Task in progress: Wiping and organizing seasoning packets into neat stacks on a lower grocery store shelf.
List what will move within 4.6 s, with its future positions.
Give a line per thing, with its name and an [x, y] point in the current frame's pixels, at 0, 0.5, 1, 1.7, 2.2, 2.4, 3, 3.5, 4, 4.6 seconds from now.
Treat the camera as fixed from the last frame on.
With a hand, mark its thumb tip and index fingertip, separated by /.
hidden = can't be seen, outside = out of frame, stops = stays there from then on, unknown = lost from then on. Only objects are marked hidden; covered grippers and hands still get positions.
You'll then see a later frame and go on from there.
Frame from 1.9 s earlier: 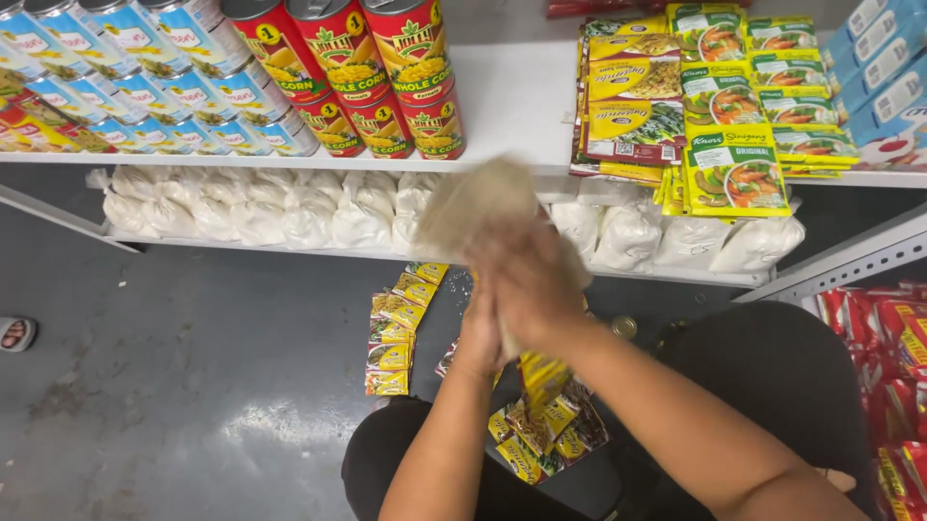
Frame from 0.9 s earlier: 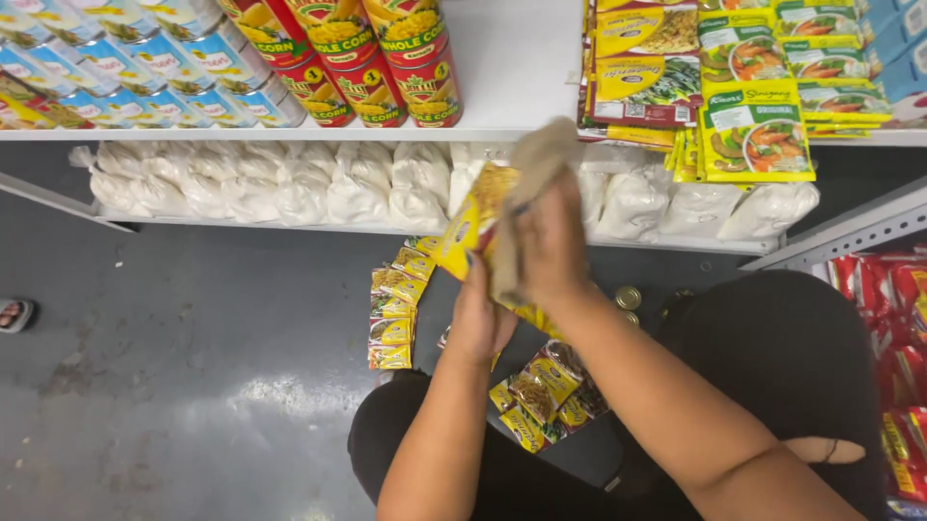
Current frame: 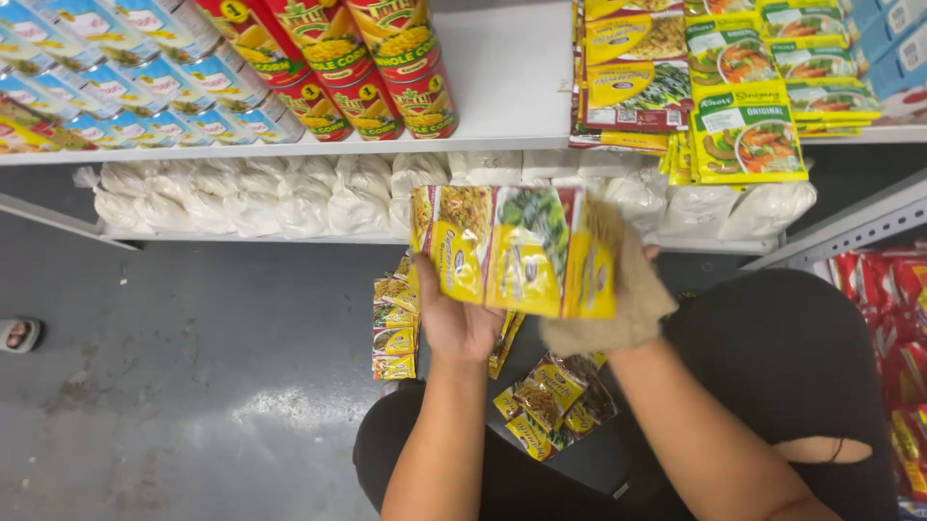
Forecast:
beige cleaning cloth: [626, 301] [524, 245] [476, 248] [582, 233] [494, 242] [502, 193] [620, 295] [511, 344] [519, 340] [593, 141]
yellow oyster sauce sachet strip: [514, 249] [489, 246] [481, 362] [505, 258] [437, 222] [427, 233] [448, 255] [419, 228] [410, 225] [473, 171]
left hand: [409, 254]/[453, 212] [452, 257]/[497, 256] [461, 259]/[514, 235] [460, 281]/[515, 235] [428, 251]/[471, 212] [457, 254]/[506, 229] [355, 246]/[402, 201] [380, 248]/[415, 211] [415, 261]/[434, 218] [429, 248]/[495, 222]
right hand: [585, 250]/[576, 206] [548, 284]/[537, 262] [483, 310]/[477, 276] [553, 207]/[538, 181] [498, 277]/[496, 234] [474, 252]/[448, 213] [598, 251]/[581, 191] [491, 279]/[490, 243] [490, 272]/[489, 254] [554, 18]/[526, 36]

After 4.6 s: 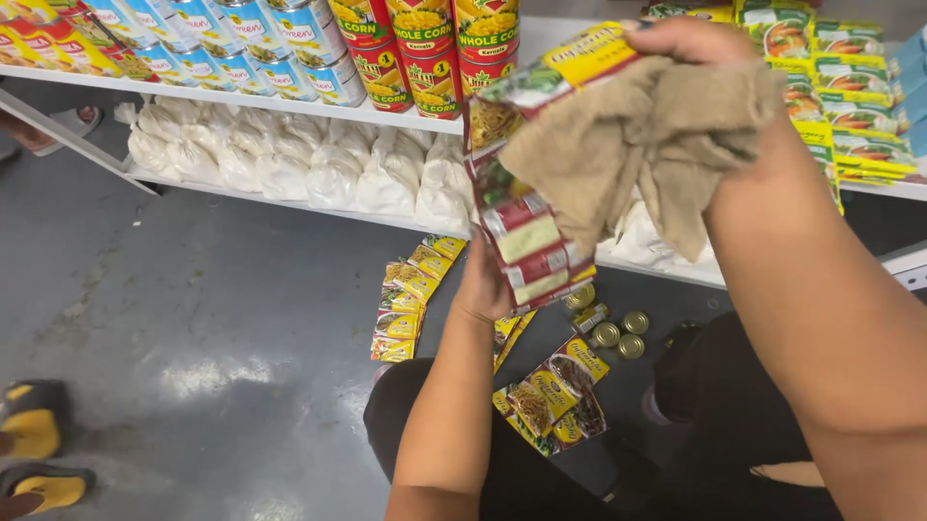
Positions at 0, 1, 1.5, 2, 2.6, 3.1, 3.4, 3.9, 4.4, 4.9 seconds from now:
beige cleaning cloth: [652, 145] [628, 204] [645, 263] [629, 240] [717, 279] [721, 258] [707, 233] [654, 198] [642, 333] [604, 371]
yellow oyster sauce sachet strip: [529, 159] [519, 169] [556, 187] [553, 193] [593, 211] [608, 210] [598, 192] [584, 225] [541, 229] [486, 185]
left hand: [468, 228]/[533, 215] [465, 210]/[517, 196] [450, 212]/[498, 184] [447, 215]/[499, 188] [466, 207]/[487, 173] [504, 274]/[503, 177] [535, 253]/[532, 186] [516, 233]/[571, 224] [492, 226]/[513, 202] [481, 176]/[498, 131]
right hand: [639, 26]/[609, 39] [631, 93]/[610, 83] [631, 183]/[596, 154] [618, 159]/[596, 149] [686, 179]/[654, 172] [719, 150]/[689, 139] [751, 120]/[728, 87] [726, 129]/[704, 111] [634, 307]/[626, 261] [576, 335]/[553, 320]

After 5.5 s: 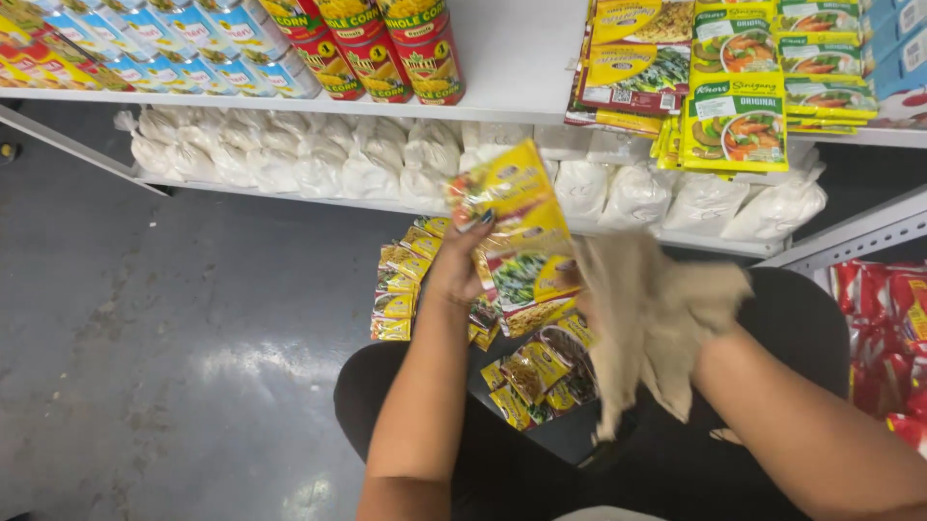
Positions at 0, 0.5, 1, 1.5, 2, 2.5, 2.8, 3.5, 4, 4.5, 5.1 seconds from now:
beige cleaning cloth: [655, 318] [648, 335] [644, 338] [672, 179] [683, 184] [568, 257] [548, 283] [584, 306] [536, 208] [462, 183] [583, 174]
yellow oyster sauce sachet strip: [514, 239] [528, 272] [568, 204] [676, 10] [667, 6] [665, 30] stops
yellow oyster sauce sachet strip: hidden hidden hidden [507, 281] [507, 281] [507, 281] [507, 281] [520, 288] [525, 253] [539, 331] [519, 236]
left hand: [494, 230]/[488, 190] [510, 275]/[510, 240] [538, 180]/[512, 148] outside [648, 19]/outside [446, 227]/[435, 220] [488, 296]/[465, 297] [522, 304]/[513, 305] [521, 265]/[522, 242] [506, 292]/[499, 218] [482, 277]/[449, 178]
right hand: [610, 265]/[582, 280] [623, 306]/[600, 240] [624, 292]/[606, 237] [702, 94]/[725, 48] [686, 122]/[722, 51] [572, 212]/[551, 219] [556, 238]/[542, 241] [595, 277]/[581, 290] [545, 228]/[543, 191] [488, 241]/[458, 197] [546, 167]/[529, 87]

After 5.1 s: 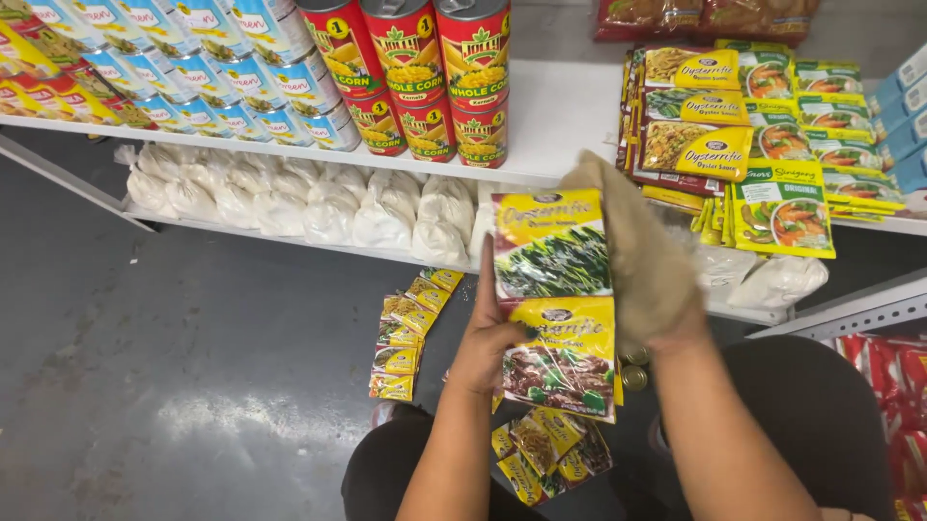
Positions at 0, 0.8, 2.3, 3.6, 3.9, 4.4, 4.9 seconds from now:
beige cleaning cloth: [645, 253] [496, 304] [778, 204] [586, 359] [591, 358] [595, 358] [594, 366]
yellow oyster sauce sachet strip: [555, 301] [466, 310] [677, 111] hidden hidden hidden [706, 131]
yellow oyster sauce sachet strip: [475, 346] [475, 346] [475, 346] [507, 310] [528, 329] [531, 324] [544, 365]
left hand: [524, 341]/[490, 242] [432, 306]/[497, 264] [672, 47]/[646, 19] [510, 348]/[470, 324] [522, 347]/[488, 345] [530, 350]/[498, 326] [544, 350]/[547, 347]
right hand: [603, 242]/[600, 173] [516, 340]/[481, 301] [783, 197]/[798, 164] [596, 370]/[578, 352] [600, 363]/[582, 346] [602, 364]/[586, 346] [598, 360]/[591, 349]

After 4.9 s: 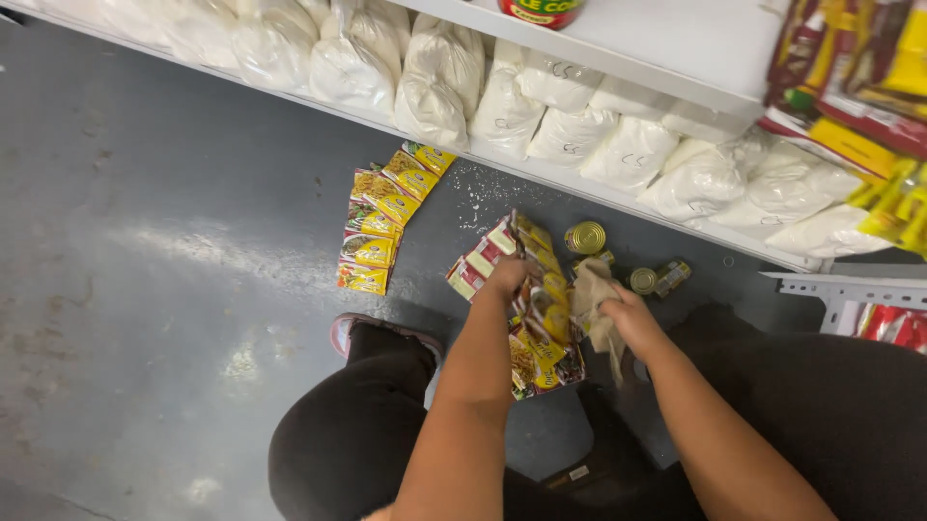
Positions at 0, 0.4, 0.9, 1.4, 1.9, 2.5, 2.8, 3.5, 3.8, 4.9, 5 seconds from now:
beige cleaning cloth: [594, 307] [621, 344] [663, 380] [658, 384] [804, 431] [639, 334] [654, 278] [651, 339] [669, 401] [643, 386] [672, 369]
yellow oyster sauce sachet strip: [533, 289] [563, 335] [580, 358] [582, 359] [694, 364] [600, 431] [585, 396] [553, 284] [592, 320] [521, 286] [546, 302]
left hand: [536, 270]/[540, 265] [555, 358]/[561, 305] [522, 293]/[583, 296] [539, 323]/[552, 304] [554, 324]/[542, 302] [591, 366]/[619, 302] [592, 363]/[583, 272] [567, 355]/[514, 257] [554, 314]/[549, 278] [506, 304]/[541, 276] [525, 314]/[518, 269]
right hand: [601, 303]/[594, 284] [607, 273]/[564, 273] [632, 356]/[619, 298] [630, 349]/[649, 333] [783, 382]/[817, 356] [573, 412]/[545, 347] [625, 317]/[649, 240] [649, 408]/[668, 371] [673, 351]/[643, 304] [566, 466]/[538, 444] [614, 427]/[600, 401]

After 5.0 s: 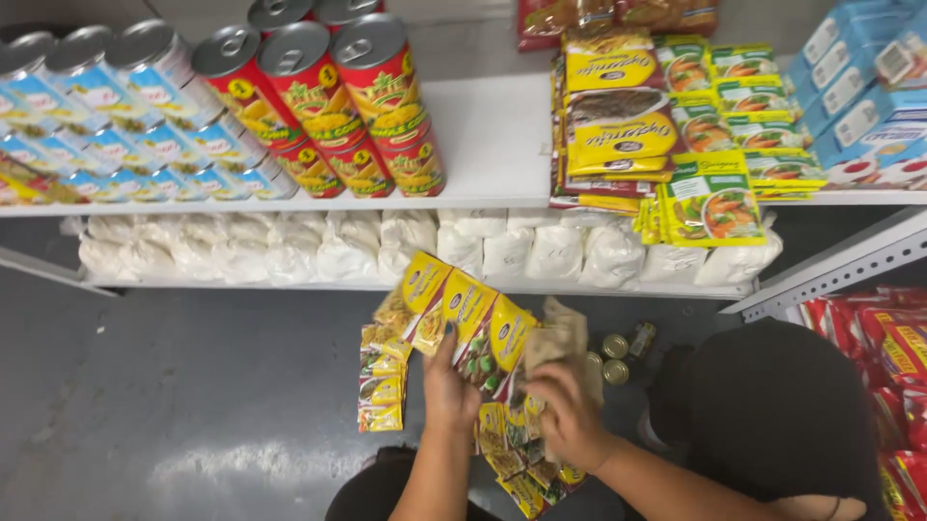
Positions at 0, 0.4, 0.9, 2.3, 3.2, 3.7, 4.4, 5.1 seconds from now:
beige cleaning cloth: [561, 347] [624, 394] stops
yellow oyster sauce sachet strip: [463, 321] [500, 325] [562, 297] [567, 335] [613, 145] [603, 131] [594, 138] [627, 131]
small green Knorr packet stack: [760, 119] [760, 119] [766, 107] outside [693, 105] [692, 107] [695, 103] [712, 101]
large Knorr Sinigang packet stack: [702, 152] [702, 152] [702, 152] [702, 152] [702, 152] [703, 220] [709, 218] [729, 213]
left hand: [452, 330]/[448, 311] [485, 334]/[479, 303] [540, 303]/[533, 275] [539, 335]/[532, 316] [584, 97]/[591, 92] [579, 60]/[584, 56] [582, 79]/[586, 82] [610, 70]/[617, 66]
right hand: [550, 408]/[527, 385] [741, 248]/[748, 240] [793, 162]/[780, 176] outside [731, 155]/[735, 152] [705, 106]/[683, 126] [710, 100]/[698, 112] [719, 108]/[743, 76]

